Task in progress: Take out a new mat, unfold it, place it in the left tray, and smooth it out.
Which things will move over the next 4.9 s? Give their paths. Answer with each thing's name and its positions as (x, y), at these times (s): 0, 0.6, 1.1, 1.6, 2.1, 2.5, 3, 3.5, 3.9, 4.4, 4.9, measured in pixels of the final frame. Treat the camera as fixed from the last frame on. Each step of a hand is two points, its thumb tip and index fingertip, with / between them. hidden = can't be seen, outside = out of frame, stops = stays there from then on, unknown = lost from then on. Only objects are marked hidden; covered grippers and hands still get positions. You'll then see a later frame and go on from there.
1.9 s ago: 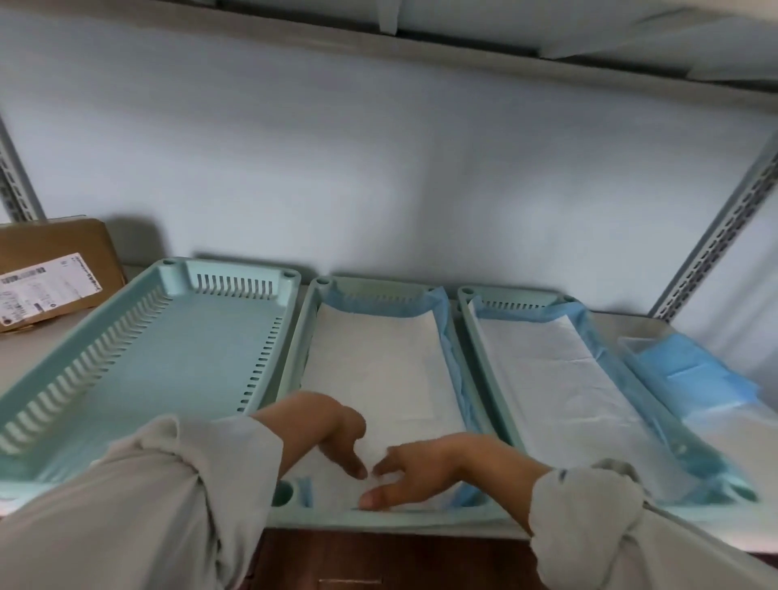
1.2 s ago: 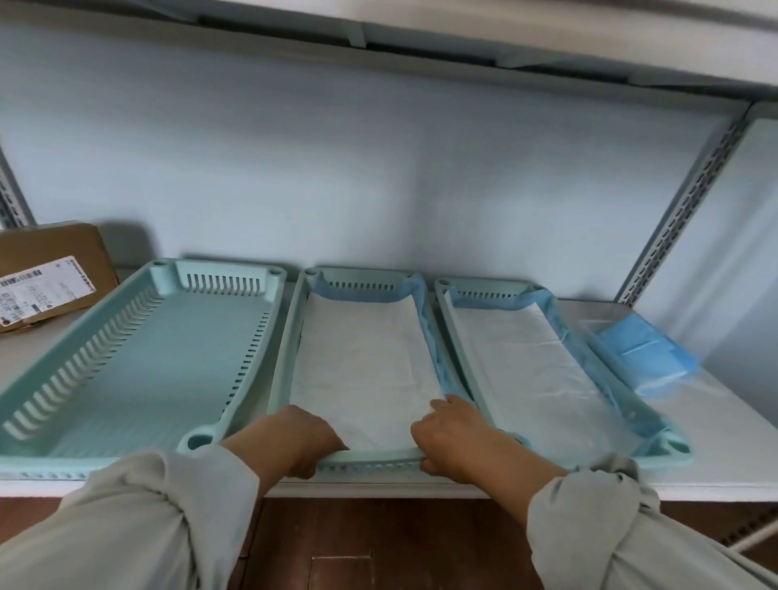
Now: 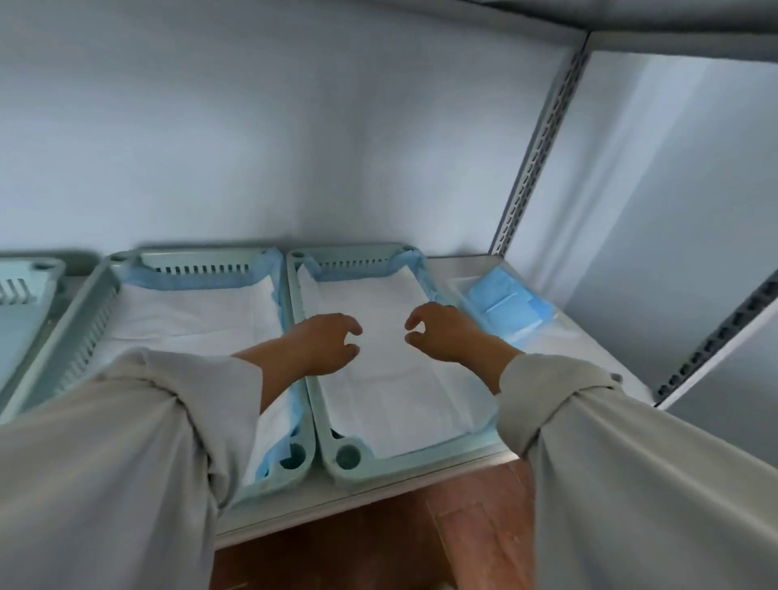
blue and white mat: (507, 303) (507, 300) (504, 262) (275, 309) (21, 281) outside outside outside outside outside outside
left hand: (359, 344)/(361, 327) (401, 376)/(406, 346) (415, 361)/(407, 331) (242, 197)/(261, 258) outside outside outside outside outside outside outside
right hand: (404, 334)/(406, 325) (500, 306)/(521, 287) (500, 253)/(495, 266) (300, 230)/(286, 225) (32, 284)/(43, 282) outside/(16, 438) outside/(10, 333) outside/(19, 381) outside outside outside

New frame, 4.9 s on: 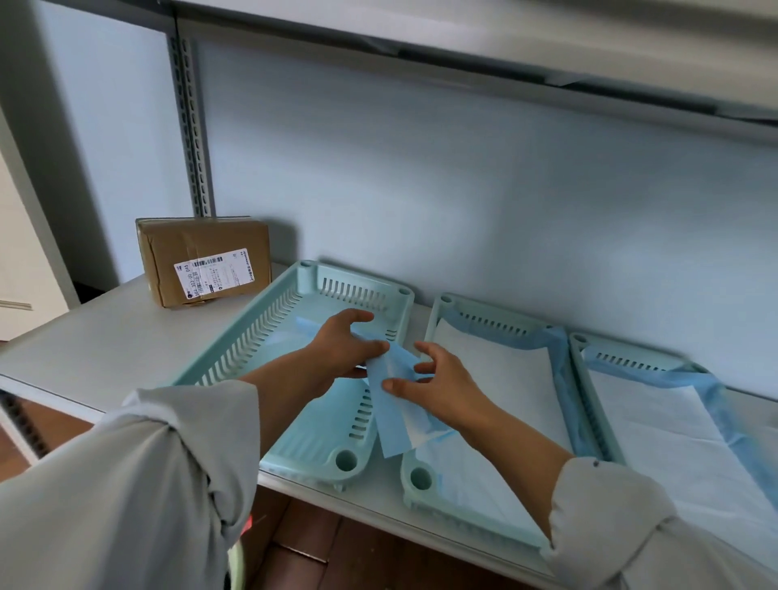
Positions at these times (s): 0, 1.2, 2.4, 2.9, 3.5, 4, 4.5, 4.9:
blue and white mat: (395, 395) (378, 357) (336, 305) (300, 370) (306, 369) (309, 385) (315, 391) (328, 390)
left hand: (388, 343)/(378, 317) (369, 380)/(353, 420) (239, 266)/(267, 237) (231, 369)/(229, 330) (290, 442)/(297, 376) (275, 388)/(268, 367) (289, 361)/(305, 335) (307, 374)/(309, 326)
right hand: (383, 379)/(406, 349) (346, 419)/(336, 418) (380, 280)/(368, 244) (362, 405)/(355, 396) (359, 385)/(349, 388) (343, 382)/(338, 350) (336, 421)/(327, 368) (318, 382)/(332, 340)

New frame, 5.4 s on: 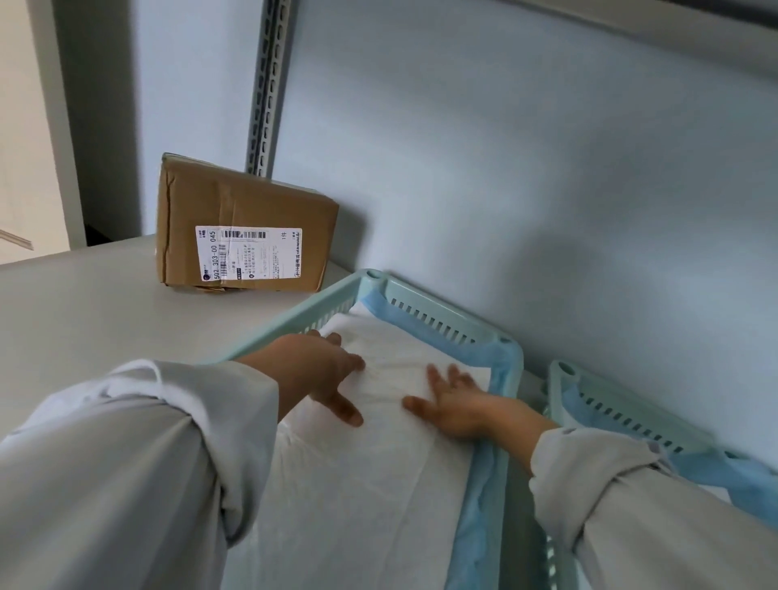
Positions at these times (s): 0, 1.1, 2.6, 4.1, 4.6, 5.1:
blue and white mat: (377, 456) (393, 443) (371, 437) (388, 465) stops
teal plastic tray: (644, 456) (644, 456) (644, 456) outside outside outside
teal plastic tray: (371, 456) (371, 456) (371, 456) (383, 515) (390, 529) (418, 526)
left hand: (358, 422)/(362, 355) (386, 378)/(370, 326) (295, 586)/(321, 454) outside outside outside
right hand: (397, 400)/(424, 361) (391, 392)/(396, 348) outside/(363, 487) outside outside outside

